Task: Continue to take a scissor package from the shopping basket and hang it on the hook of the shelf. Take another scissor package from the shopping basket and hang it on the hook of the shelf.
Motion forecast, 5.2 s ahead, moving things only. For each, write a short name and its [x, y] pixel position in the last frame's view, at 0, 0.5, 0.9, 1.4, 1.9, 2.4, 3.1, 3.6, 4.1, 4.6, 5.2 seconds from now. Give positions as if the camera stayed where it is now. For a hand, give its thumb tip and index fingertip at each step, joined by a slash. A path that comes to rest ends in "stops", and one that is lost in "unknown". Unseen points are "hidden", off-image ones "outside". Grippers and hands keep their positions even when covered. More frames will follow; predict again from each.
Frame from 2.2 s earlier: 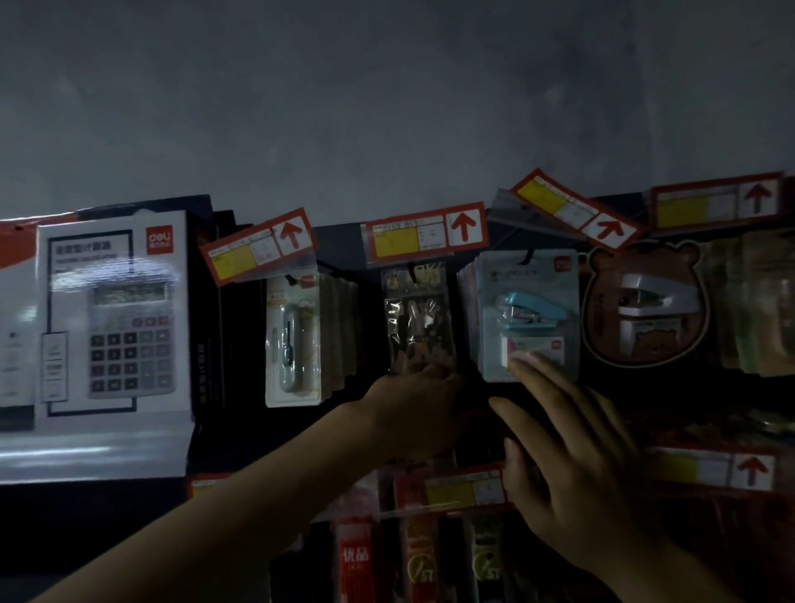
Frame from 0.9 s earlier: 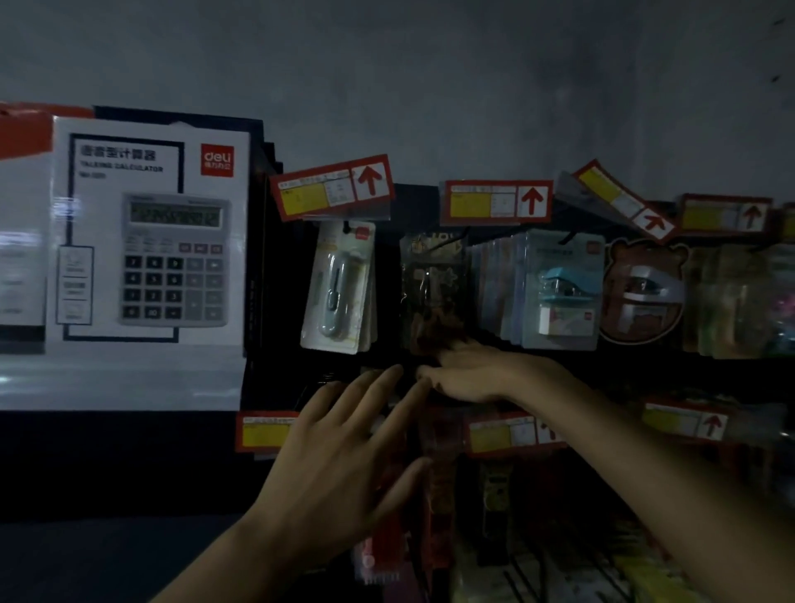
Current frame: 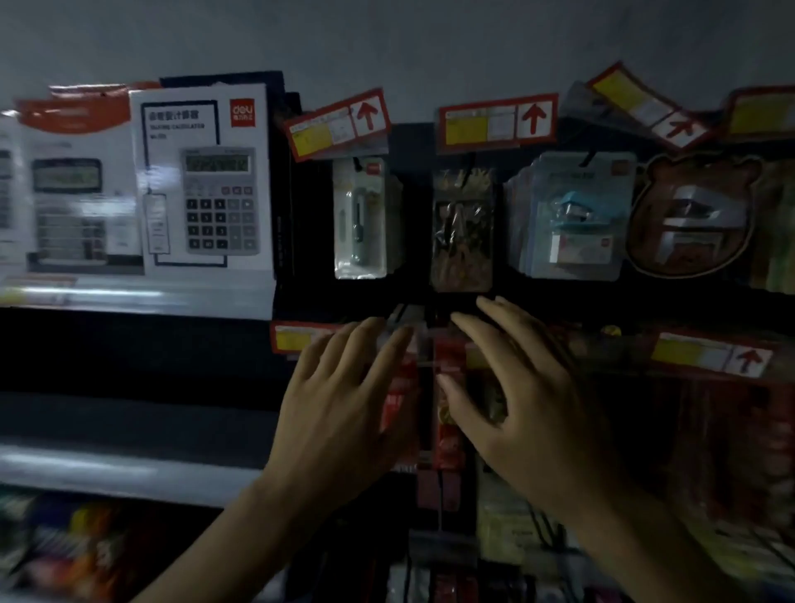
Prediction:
left hand: [416, 392]/[396, 333] outside unknown
right hand: [446, 377]/[457, 318] outside/[236, 587] outside unknown

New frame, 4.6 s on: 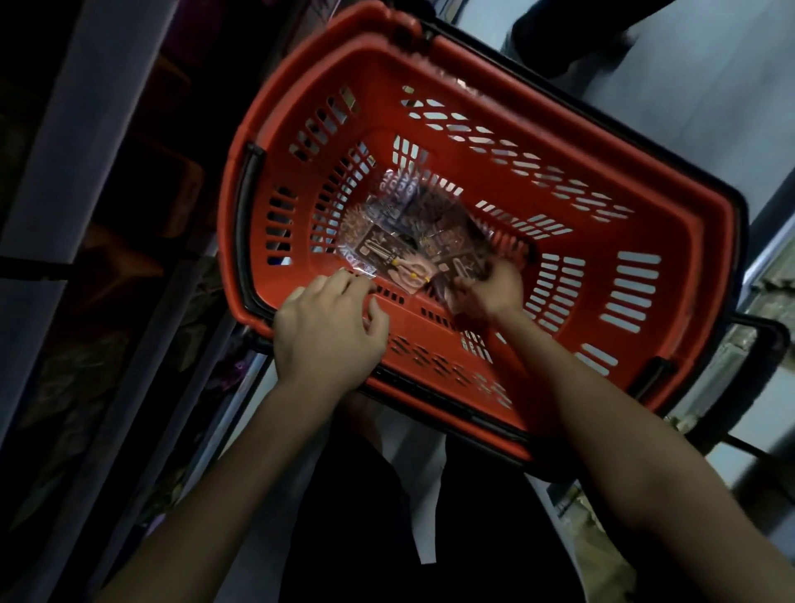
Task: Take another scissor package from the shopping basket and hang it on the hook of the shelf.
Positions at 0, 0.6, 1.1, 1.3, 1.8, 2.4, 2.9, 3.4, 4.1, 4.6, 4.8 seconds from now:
green and pink scissors package: [453, 257] [444, 254] [474, 265] [464, 263] [362, 240] [328, 238] [319, 233] [303, 232] [328, 243] [535, 391] outside
green and pink scissors package: [389, 252] [389, 252] [389, 252] [389, 252] [389, 252] [398, 258] [408, 234] [382, 219] [461, 266] [639, 514] outside
left hand: [367, 300]/[362, 291] [368, 299]/[364, 292] [378, 302]/[363, 300] [417, 294]/[381, 252] [379, 252]/[358, 224] [345, 252]/[317, 224] [332, 234]/[320, 223] [314, 236]/[304, 226] [328, 234]/[331, 231] [531, 411]/[603, 350] [615, 589]/outside
right hand: [454, 284]/[470, 272] [444, 276]/[467, 258] [469, 285]/[484, 266] [460, 280]/[477, 255] [483, 227]/[468, 215] [399, 275]/[420, 243] [415, 268]/[423, 256] [381, 212]/[391, 222] [478, 262]/[480, 270] [553, 498]/[568, 427] outside

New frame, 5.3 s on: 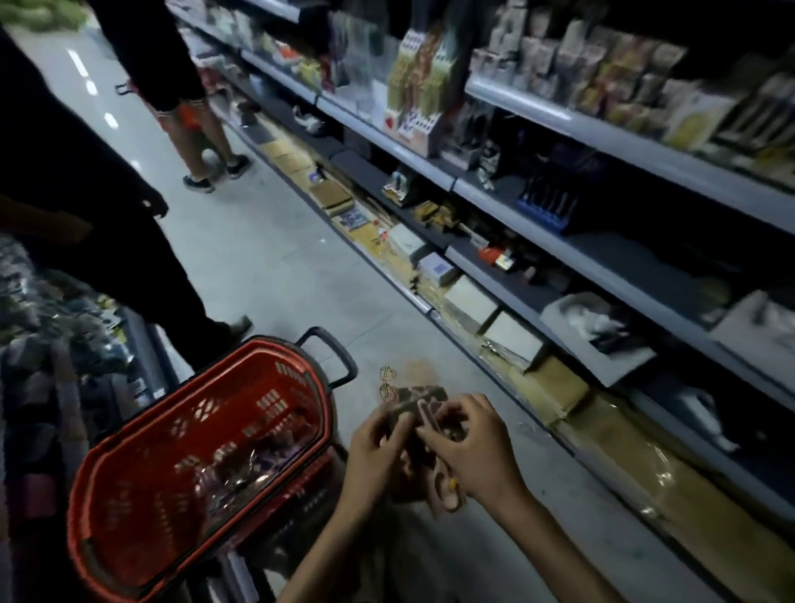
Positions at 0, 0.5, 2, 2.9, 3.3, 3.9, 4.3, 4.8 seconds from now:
green and pink scissors package: [405, 429] [566, 421] hidden hidden hidden hidden hidden hidden
green and pink scissors package: [437, 441] [742, 466] hidden hidden hidden hidden hidden hidden
left hand: [408, 418]/[417, 410] [565, 423]/[579, 415] unknown
right hand: [418, 431]/[436, 425] [642, 448]/[657, 441] unknown

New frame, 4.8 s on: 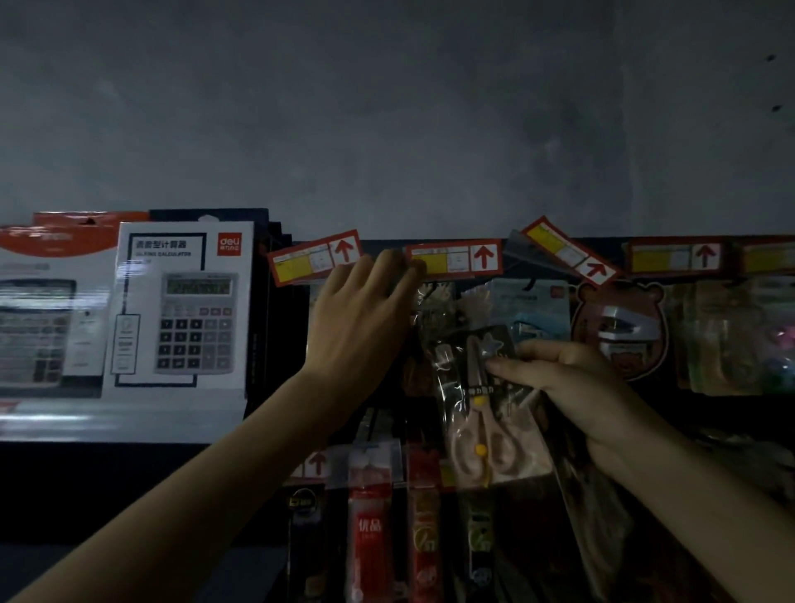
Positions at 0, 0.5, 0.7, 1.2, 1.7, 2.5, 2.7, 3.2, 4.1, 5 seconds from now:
green and pink scissors package: [484, 392] [463, 377] [452, 361] [443, 349] [438, 347] [444, 351] [439, 353] [430, 344] [429, 338] [431, 325]
green and pink scissors package: [586, 497] [549, 471] [537, 454] [521, 441] [512, 429] [554, 471] [570, 505] [535, 463] [543, 486] [606, 510]
red and yellow price tag with arrow: [453, 259] [456, 243] [451, 234] [449, 234] [452, 246] [452, 259] stops
left hand: [400, 319]/[404, 261] [392, 274]/[409, 238] [393, 243]/[406, 220] [398, 231]/[410, 210] [406, 261]/[412, 242] [423, 384]/[405, 383] [420, 386]/[404, 399] [427, 369]/[412, 390] [436, 372]/[428, 359] [466, 349]/[440, 289]
right hand: [488, 364]/[489, 372] [472, 342]/[469, 346] [462, 331]/[459, 334] [451, 321]/[448, 325] [448, 322]/[446, 326] [449, 348]/[457, 368] [452, 381]/[466, 363] [462, 371]/[459, 372] [464, 373]/[455, 372] [503, 382]/[500, 383]

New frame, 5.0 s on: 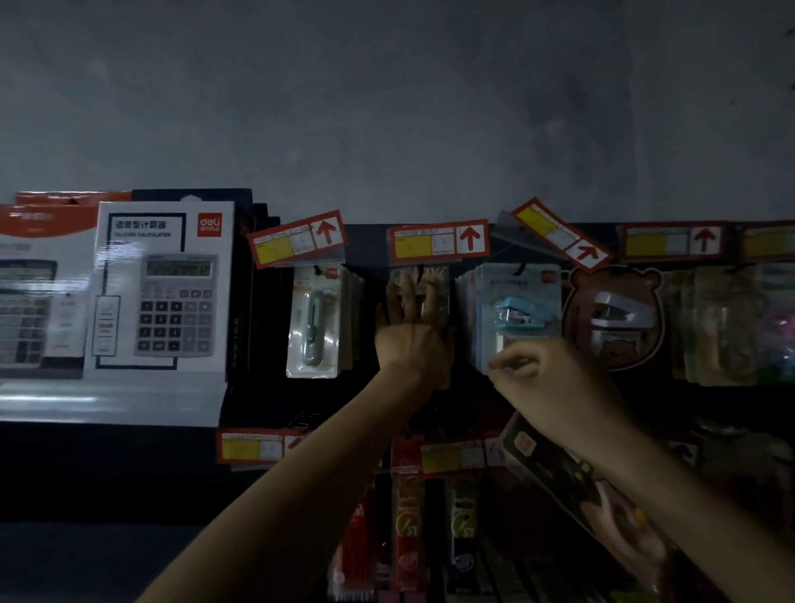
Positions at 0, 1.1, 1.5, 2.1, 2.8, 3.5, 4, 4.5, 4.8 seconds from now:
green and pink scissors package: [420, 311] [417, 310] [418, 317] [421, 321] [419, 311] [380, 315] stops
green and pink scissors package: [586, 500] [597, 499] [588, 516] [574, 512] [550, 490] [455, 412] [423, 411] [462, 379] [461, 370]
left hand: [455, 335]/[429, 274] [460, 328]/[432, 278] [471, 376]/[450, 331] [460, 410]/[431, 406] [468, 393]/[459, 343] [468, 413]/[473, 432] [391, 372]/[402, 357] [388, 299]/[393, 234] [379, 277]/[403, 223]
right hand: [487, 368]/[484, 370] [496, 375]/[495, 383] [484, 383]/[485, 393] [475, 384]/[477, 399] [493, 345]/[491, 389] [476, 319]/[466, 335] [425, 398]/[420, 399] [470, 381]/[471, 375] [472, 360]/[467, 371]

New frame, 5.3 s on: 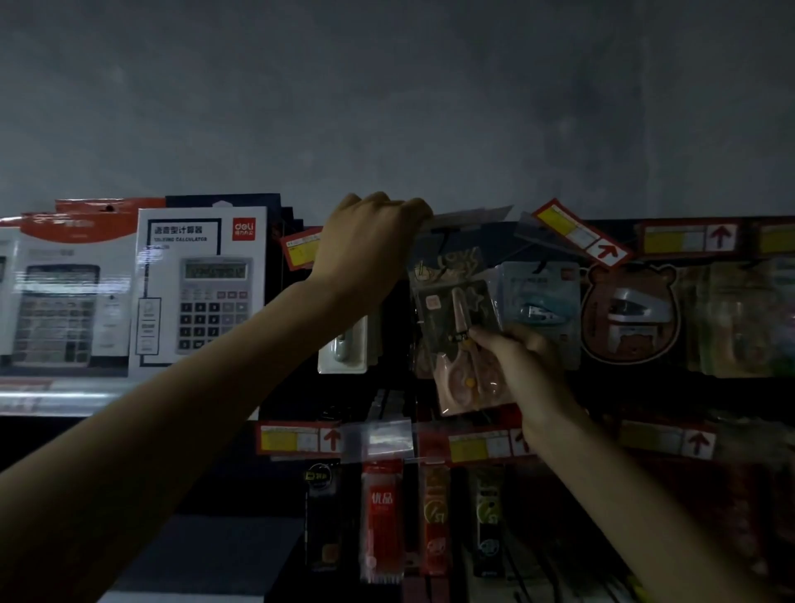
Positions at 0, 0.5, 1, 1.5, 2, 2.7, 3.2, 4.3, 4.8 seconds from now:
green and pink scissors package: [460, 333] [454, 325] [450, 332] [446, 326] [443, 324] [439, 321] [440, 320] [438, 309] [441, 312]
red and yellow price tag with arrow: [462, 219] [467, 224] [462, 242] stops
left hand: [408, 224]/[424, 199] [415, 230]/[425, 212] [436, 364]/[429, 329] [456, 359]/[439, 291] [452, 328]/[436, 269] [457, 343]/[447, 282] [455, 345]/[437, 276] [477, 318]/[452, 275] [485, 361]/[470, 318]
right hand: [473, 327]/[468, 334] [461, 318]/[459, 329] [474, 341]/[470, 348] [455, 334]/[459, 286] [440, 320]/[446, 268] [476, 337]/[444, 276] [471, 343]/[446, 281] [503, 366]/[505, 345] [506, 381]/[508, 361]

